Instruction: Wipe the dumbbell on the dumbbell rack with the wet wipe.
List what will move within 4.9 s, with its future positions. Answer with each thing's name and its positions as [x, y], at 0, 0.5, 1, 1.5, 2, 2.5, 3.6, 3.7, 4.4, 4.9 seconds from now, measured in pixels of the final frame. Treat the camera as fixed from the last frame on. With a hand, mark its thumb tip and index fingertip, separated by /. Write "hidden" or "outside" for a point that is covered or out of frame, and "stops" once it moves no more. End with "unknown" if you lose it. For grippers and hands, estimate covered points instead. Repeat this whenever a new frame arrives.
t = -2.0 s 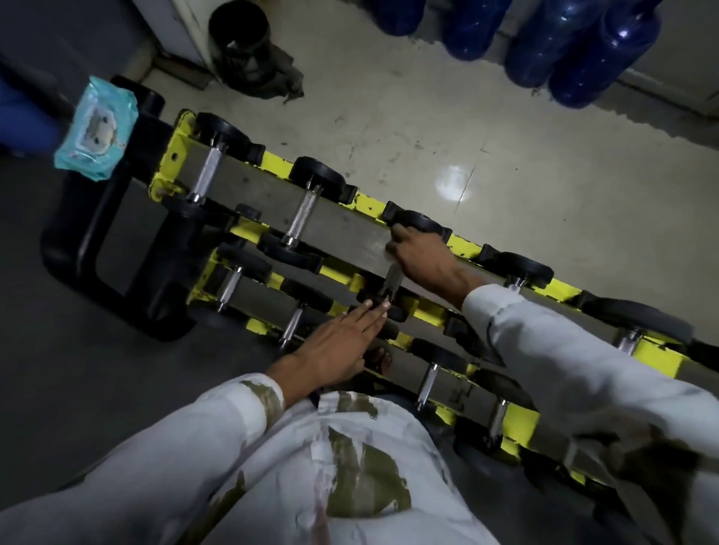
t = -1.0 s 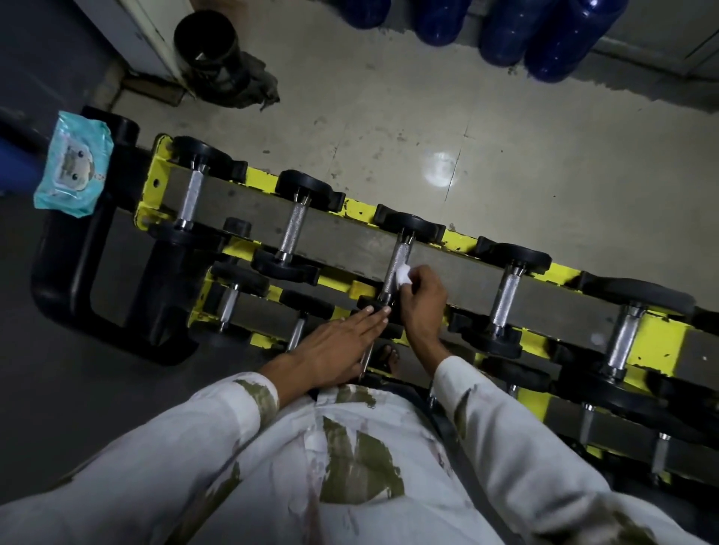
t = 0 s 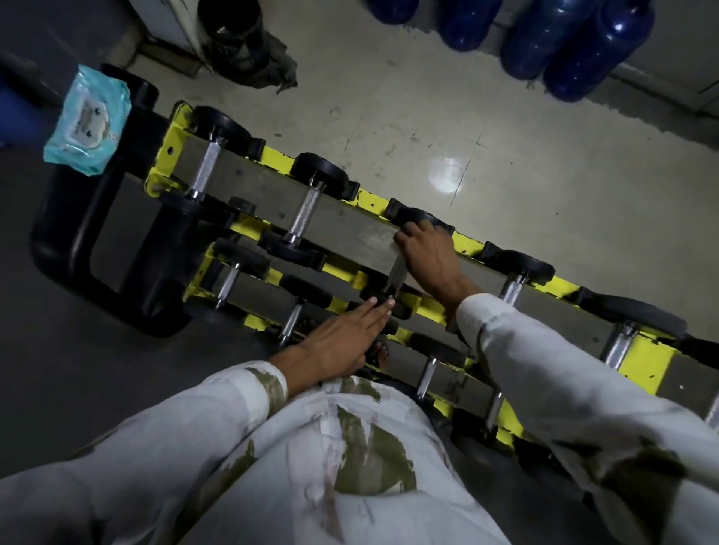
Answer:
white wet wipe: [400, 245] [399, 254] [398, 263] [398, 272] [409, 279] [427, 239] [397, 238] [394, 244] [400, 266] [405, 281]
left hand: [363, 350]/[390, 305] [366, 354]/[390, 307] [366, 352]/[389, 311] [378, 318]/[397, 305] [369, 306]/[382, 291] [371, 319]/[397, 290] [367, 326]/[400, 293] [370, 326]/[401, 296] [378, 328]/[396, 304] [370, 339]/[392, 295]
right hand: [408, 250]/[404, 242] [395, 280]/[392, 277] [392, 265]/[395, 267] [400, 290]/[397, 276] [411, 285]/[409, 282] [421, 247]/[411, 245] [412, 249]/[407, 229] [410, 248]/[404, 237] [392, 278]/[382, 276] [405, 278]/[404, 287]

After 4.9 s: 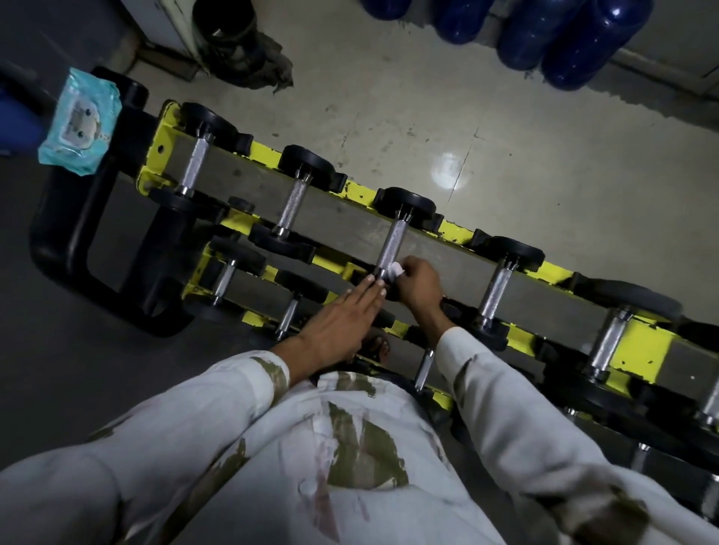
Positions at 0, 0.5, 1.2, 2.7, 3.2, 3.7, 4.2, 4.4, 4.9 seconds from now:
white wet wipe: [393, 271] [402, 258] [399, 262] [388, 236] [365, 262] [375, 265] [387, 268] [400, 270] [414, 230]
right hand: [393, 267]/[393, 277] [396, 272]/[391, 260] [401, 272]/[394, 275] [410, 243]/[399, 216] [382, 252]/[385, 248] [378, 260]/[380, 259] [390, 271]/[398, 268] [398, 285]/[390, 277] [408, 236]/[407, 231]

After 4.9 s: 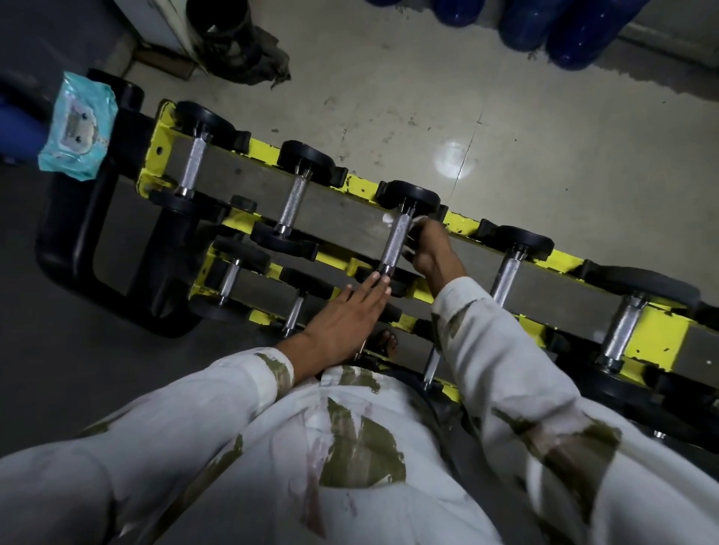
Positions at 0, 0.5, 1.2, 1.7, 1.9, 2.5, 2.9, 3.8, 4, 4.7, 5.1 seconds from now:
white wet wipe: [418, 222] [419, 220] [384, 257] [384, 270] [386, 264] [391, 245] [400, 267] [407, 249] [395, 270] stops
right hand: [413, 229]/[411, 223] [411, 221]/[411, 217] [392, 245]/[384, 240] [386, 260]/[384, 263] [382, 268]/[380, 267] [397, 243]/[387, 238] [404, 273]/[401, 272] [410, 257]/[400, 255] [400, 273]/[399, 278] [369, 251]/[373, 250] [404, 264]/[398, 256]

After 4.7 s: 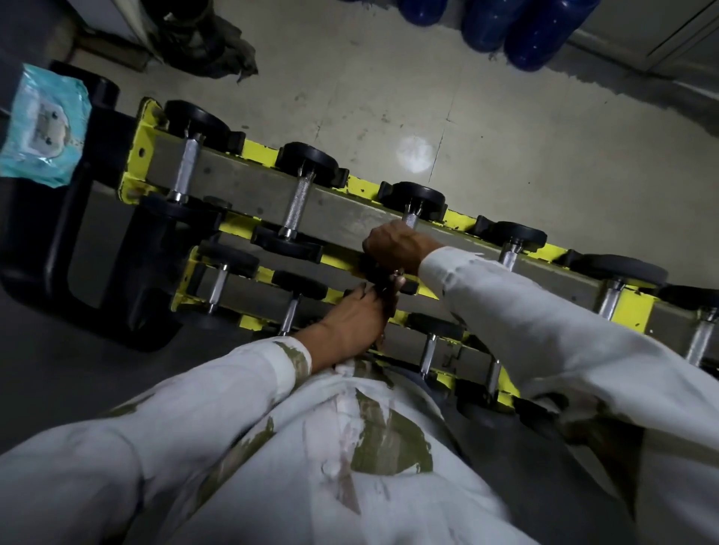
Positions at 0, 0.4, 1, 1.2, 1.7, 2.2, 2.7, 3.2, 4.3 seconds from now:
white wet wipe: [405, 266] [406, 264] [495, 296] [500, 294] [503, 287] [505, 300] [517, 261] [512, 282] [508, 261]
left hand: [375, 317]/[395, 281] [385, 323]/[405, 289] [472, 352]/[499, 321] [479, 362]/[501, 324] [493, 366]/[506, 324] [480, 365]/[501, 324] [479, 360]/[500, 324] [474, 361]/[500, 324] [488, 368]/[504, 325]
right hand: [379, 252]/[381, 250] [416, 263]/[409, 255] [500, 296]/[491, 287] [506, 293]/[493, 284] [505, 284]/[494, 278] [508, 302]/[505, 303] [515, 266]/[517, 261] [515, 278]/[518, 283] [522, 268]/[509, 261]

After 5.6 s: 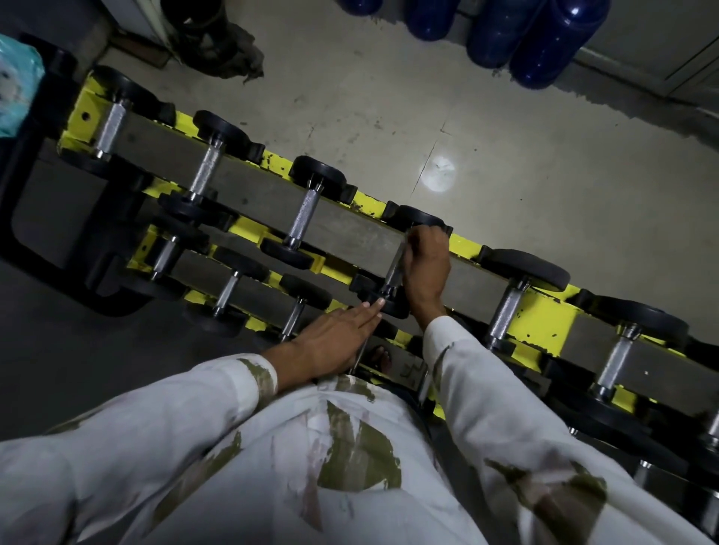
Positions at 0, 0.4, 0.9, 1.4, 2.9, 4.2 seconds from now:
white wet wipe: [407, 249] [389, 247] [395, 270] [402, 294] [398, 292] [418, 253]
right hand: [411, 247]/[411, 237] [400, 253]/[390, 248] [387, 295]/[384, 289] [401, 300]/[398, 299] [405, 294]/[400, 289] [424, 247]/[423, 247]

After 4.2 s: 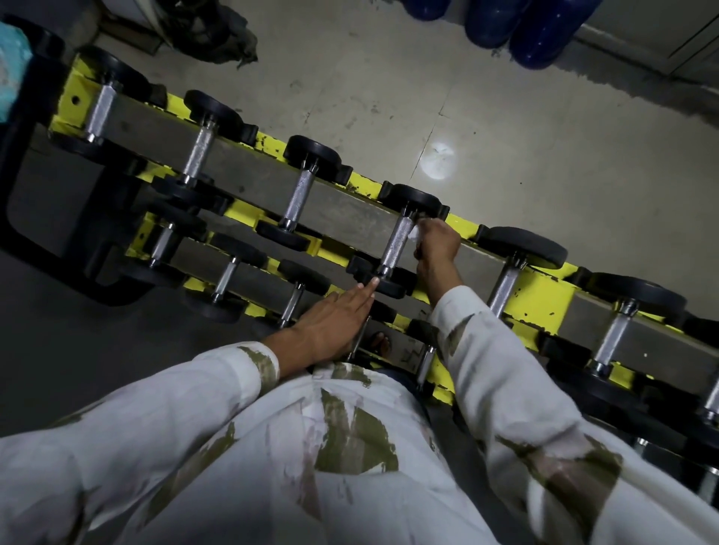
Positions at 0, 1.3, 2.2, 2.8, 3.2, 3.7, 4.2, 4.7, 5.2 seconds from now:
white wet wipe: [415, 233] hidden [404, 267] [419, 244] [451, 262] [504, 284] [500, 302] [500, 313] hidden
left hand: [353, 328]/[374, 286] [352, 336]/[374, 290] [353, 335]/[375, 287] [355, 334]/[376, 288] [366, 330]/[381, 287] [427, 355]/[454, 319] [443, 376]/[484, 342] [479, 392]/[499, 342] [474, 393]/[497, 343]
right hand: [420, 227]/[420, 227] [380, 267]/[374, 262] [403, 270]/[401, 275] [414, 241]/[420, 245] [452, 261]/[443, 255] [502, 283]/[499, 278] [502, 318]/[505, 298] [507, 341]/[495, 323] [504, 323]/[494, 315]

